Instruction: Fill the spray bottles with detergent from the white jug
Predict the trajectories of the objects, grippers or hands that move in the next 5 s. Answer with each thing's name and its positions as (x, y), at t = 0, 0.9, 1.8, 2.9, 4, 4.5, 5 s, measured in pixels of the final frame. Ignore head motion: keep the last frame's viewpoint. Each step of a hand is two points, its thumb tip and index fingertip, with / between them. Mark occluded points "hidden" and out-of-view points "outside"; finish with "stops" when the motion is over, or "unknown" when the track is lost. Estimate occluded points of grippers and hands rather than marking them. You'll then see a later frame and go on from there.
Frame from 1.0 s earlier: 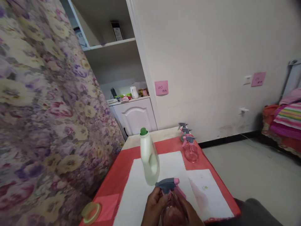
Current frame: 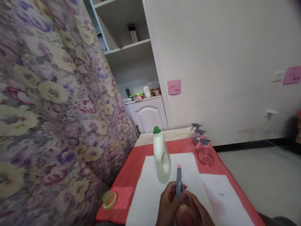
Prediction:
clear pink spray bottle body: (186, 213) (186, 213) (184, 211) (184, 208) hidden hidden (184, 195)
gray and pink spray head with tube: (179, 181) (179, 183) (171, 171) (154, 174) (142, 159) (142, 163) (142, 163)
left hand: (185, 194)/(183, 187) (183, 194)/(183, 186) (179, 180)/(176, 176) (163, 181)/(159, 173) (139, 163)/(141, 163) (141, 177)/(142, 168) (152, 188)/(153, 181)
right hand: outside/(181, 193) (186, 212)/(180, 194) (183, 222)/(183, 192) (182, 216)/(185, 191) unknown

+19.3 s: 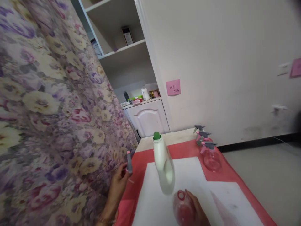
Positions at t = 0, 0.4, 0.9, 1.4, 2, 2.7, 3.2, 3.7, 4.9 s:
clear pink spray bottle body: hidden (186, 215) (186, 217) (188, 223) (188, 223) (187, 224) (188, 225) outside (189, 223)
gray and pink spray head with tube: (129, 163) (130, 189) (155, 195) (170, 201) (167, 202) (166, 197) (167, 197) (168, 196) (179, 197)
left hand: (131, 170)/(130, 165) (138, 198)/(134, 184) (163, 209)/(157, 192) (180, 211)/(175, 202) (178, 210)/(172, 202) (178, 209)/(172, 201) (180, 207)/(175, 202) (175, 206)/(174, 199) (186, 210)/(185, 198)

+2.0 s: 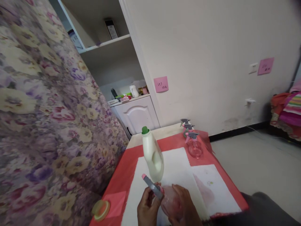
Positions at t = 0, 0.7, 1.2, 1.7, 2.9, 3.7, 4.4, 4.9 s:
clear pink spray bottle body: (171, 202) (171, 203) (172, 204) (170, 209) (172, 201) (169, 207) stops
gray and pink spray head with tube: (153, 187) (152, 183) (153, 183) (154, 182) (164, 181) (165, 178) stops
left hand: (162, 191)/(158, 187) (162, 190)/(158, 186) (163, 188)/(160, 186) (159, 189)/(160, 184) (168, 190)/(169, 181) (165, 192)/(164, 178) (157, 186)/(159, 180) (164, 181)/(160, 182)
right hand: (173, 215)/(174, 187) (174, 217)/(174, 189) (172, 215)/(175, 189) (178, 224)/(171, 200) (171, 213)/(171, 185) (166, 193)/(163, 184) (165, 191)/(168, 190) (166, 191)/(170, 190)

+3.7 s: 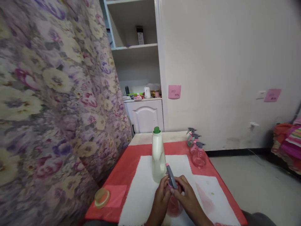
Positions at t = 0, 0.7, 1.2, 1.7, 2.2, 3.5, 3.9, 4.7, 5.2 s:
left hand: (172, 188)/(171, 177) (166, 181)/(168, 177) (173, 177)/(168, 178) (173, 177)/(169, 180) (175, 175)/(170, 166) (175, 175)/(172, 169) stops
right hand: (173, 190)/(170, 181) (171, 189)/(173, 188) (171, 189)/(175, 188) (172, 188)/(171, 185) (173, 189)/(171, 186) (171, 187)/(174, 187) (170, 187)/(173, 187) (171, 189)/(169, 183) (171, 188)/(170, 184)

